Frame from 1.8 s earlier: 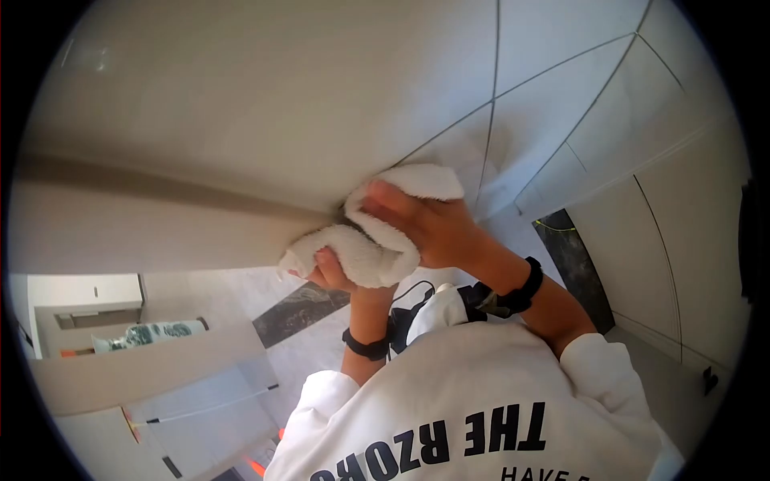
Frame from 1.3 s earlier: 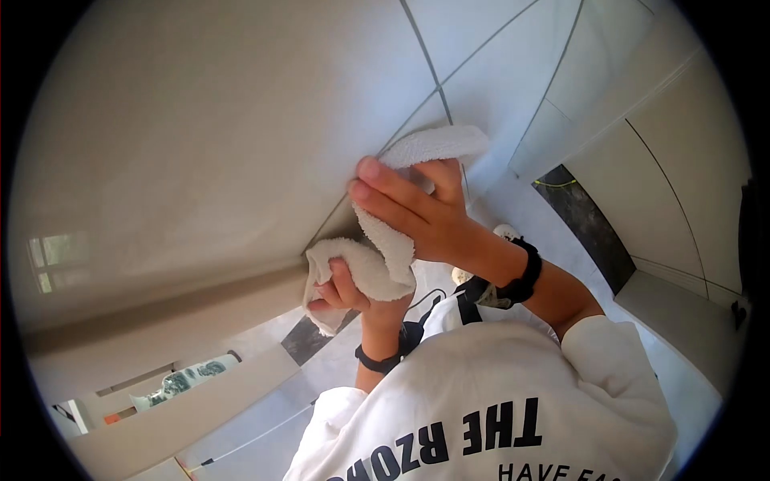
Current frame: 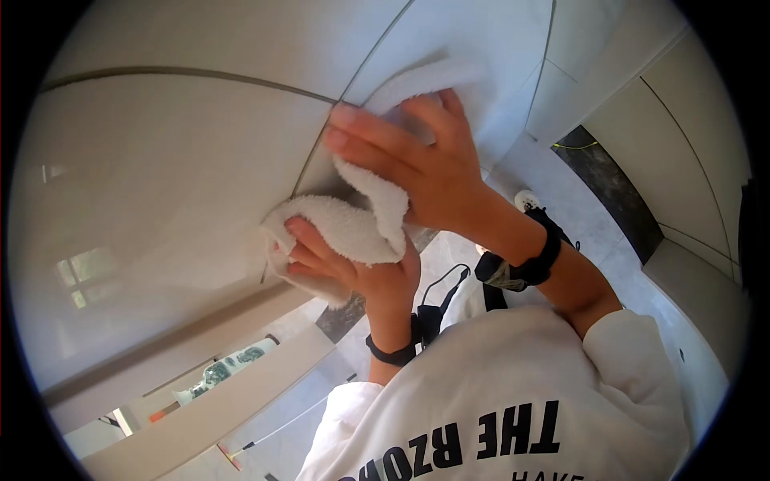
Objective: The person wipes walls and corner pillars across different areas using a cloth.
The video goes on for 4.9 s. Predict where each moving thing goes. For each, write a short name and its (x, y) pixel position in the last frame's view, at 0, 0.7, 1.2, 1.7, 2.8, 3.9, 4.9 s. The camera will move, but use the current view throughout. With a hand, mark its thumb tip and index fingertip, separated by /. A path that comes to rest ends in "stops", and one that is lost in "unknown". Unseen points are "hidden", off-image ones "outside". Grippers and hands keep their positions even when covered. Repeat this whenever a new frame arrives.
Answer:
white cloth: (379, 204) (384, 190) (363, 200) (359, 222) (378, 221) (373, 227) (376, 234)
left hand: (397, 213)/(331, 198) (400, 199)/(335, 191) (364, 232)/(299, 239) (362, 239)/(308, 245) (370, 252)/(319, 263) (380, 256)/(328, 264) (391, 259)/(337, 267)
right hand: (356, 180)/(331, 144) (357, 156)/(336, 134) (347, 143)/(319, 122) (340, 150)/(318, 130) (329, 152)/(294, 141) (338, 156)/(289, 135) (346, 171)/(310, 150)

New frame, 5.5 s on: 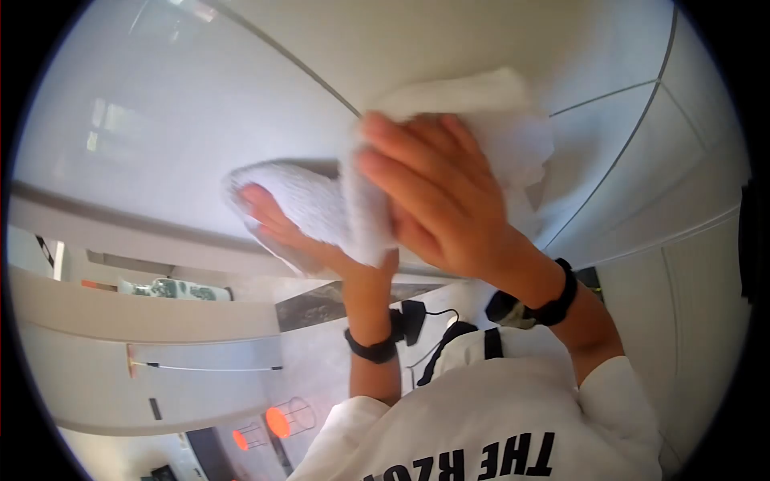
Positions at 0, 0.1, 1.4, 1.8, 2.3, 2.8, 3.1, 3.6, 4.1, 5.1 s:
white cloth: (367, 192) (379, 200) hidden (54, 100) hidden hidden (54, 144) (58, 170) (35, 198) (146, 229)
left hand: (386, 191)/(275, 193) (394, 180)/(285, 182) unknown
right hand: (403, 193)/(380, 160) (392, 202)/(354, 165) unknown

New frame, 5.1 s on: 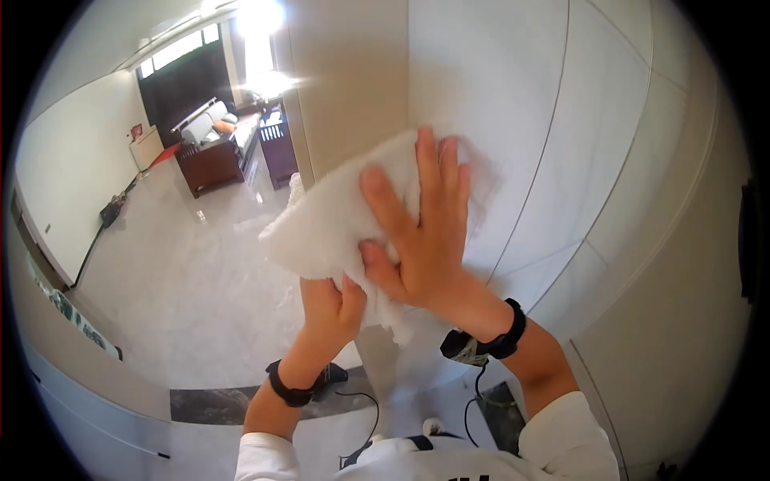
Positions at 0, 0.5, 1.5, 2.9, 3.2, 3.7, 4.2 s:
white cloth: (355, 216) (357, 244) (291, 244) (285, 88) (295, 102) (293, 157) (308, 201)
left hand: (350, 268)/(349, 230) (331, 259)/(341, 223) (290, 252)/(283, 180) (292, 107)/(301, 85) (308, 130)/(309, 115) (299, 172)/(308, 157) (319, 210)/(316, 169)
right hand: (368, 239)/(359, 171) (394, 283)/(381, 248) (318, 293)/(370, 292) (288, 58)/(275, 17) (282, 83)/(285, 56) (297, 132)/(280, 89) (310, 214)/(303, 180)

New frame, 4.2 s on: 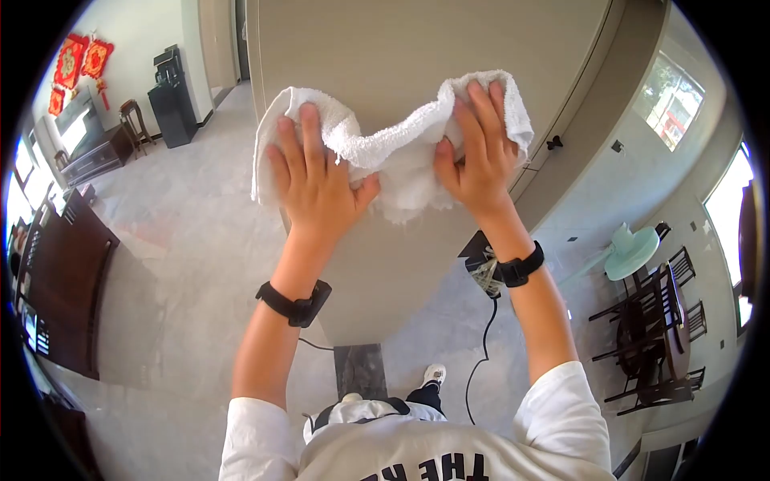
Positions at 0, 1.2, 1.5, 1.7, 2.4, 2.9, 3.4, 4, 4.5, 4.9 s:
white cloth: (391, 150) (296, 168) (301, 261) (304, 264) (395, 227) (387, 221) (454, 135) (420, 222) (468, 95) (439, 163)
left hand: (371, 167)/(338, 120) (297, 223)/(293, 213) (314, 282)/(310, 275) (330, 279)/(311, 264) (390, 247)/(376, 220) (375, 228)/(358, 189) (415, 152)/(384, 100) (397, 231)/(392, 169) (449, 58)/outside (423, 170)/(431, 121)
right hand: (443, 141)/(453, 98) (295, 203)/(260, 147) (304, 272)/(297, 263) (309, 281)/(286, 273) (396, 228)/(408, 203) (413, 224)/(414, 199) (481, 148)/(525, 114) (445, 258)/(470, 227) (496, 106)/(533, 69) (439, 170)/(442, 143)

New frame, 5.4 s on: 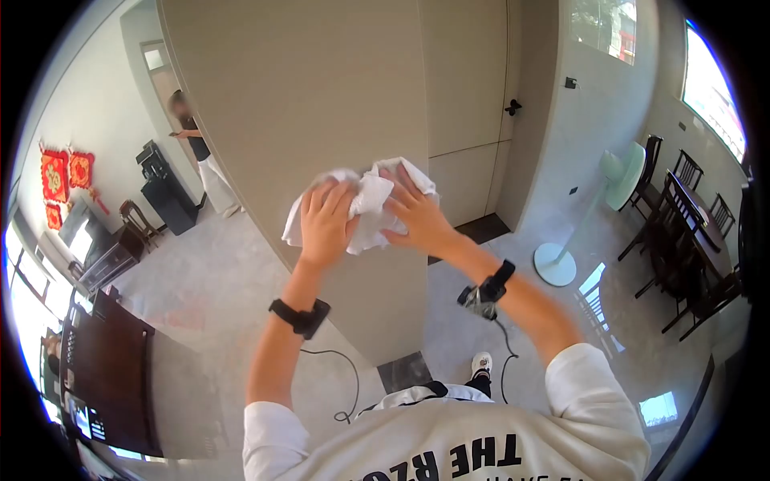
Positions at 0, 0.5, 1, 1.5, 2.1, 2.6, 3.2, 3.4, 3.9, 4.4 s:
white cloth: (367, 204) (399, 291) (411, 311) (416, 348) (396, 339) (436, 324) (430, 330) (403, 328) (399, 321) (393, 310)
left hand: (359, 211)/(352, 189) (366, 264)/(380, 260) (408, 315)/(397, 312) (400, 319)/(397, 326) (345, 311)/(344, 319) (361, 305)/(389, 299) (382, 310)/(387, 305) (361, 310)/(360, 303) (342, 326)/(333, 320) (315, 318)/(316, 311)
right hand: (386, 231)/(380, 187) (413, 298)/(406, 270) (412, 309)/(408, 297) (433, 337)/(421, 321) (462, 330)/(458, 323) (444, 335)/(440, 314) (444, 336)/(432, 323) (462, 304)/(443, 317) (458, 289)/(455, 291) (468, 265)/(461, 271)

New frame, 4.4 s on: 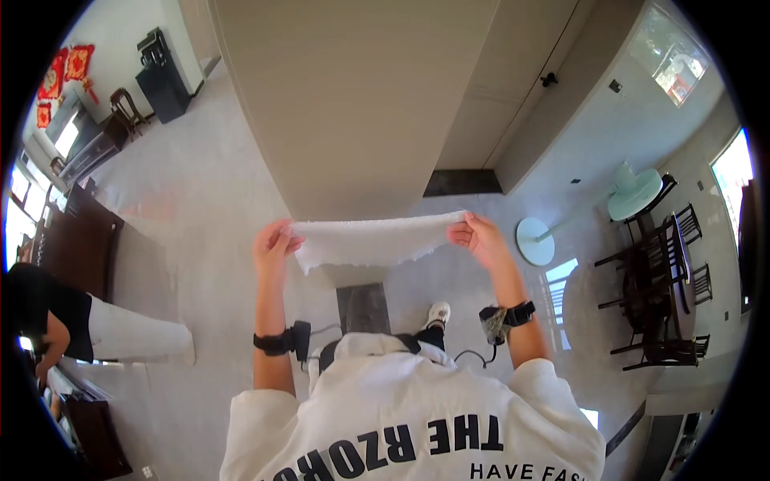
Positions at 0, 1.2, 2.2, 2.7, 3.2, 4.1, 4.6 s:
white cloth: (375, 240) (369, 65) (439, 106) (424, 170) (424, 152) (426, 179) (428, 189)
left hand: (286, 230)/(289, 222) (368, 74)/(358, 49) (442, 116)/(457, 92) (410, 186)/(418, 164) (419, 170)/(425, 142) (420, 193)/(427, 164) (413, 203)/(424, 176)
right hand: (469, 214)/(460, 219) (372, 92)/(372, 57) (432, 116)/(439, 89) (429, 172)/(429, 146) (430, 155)/(429, 129) (433, 177)/(425, 163) (434, 195)/(429, 184)

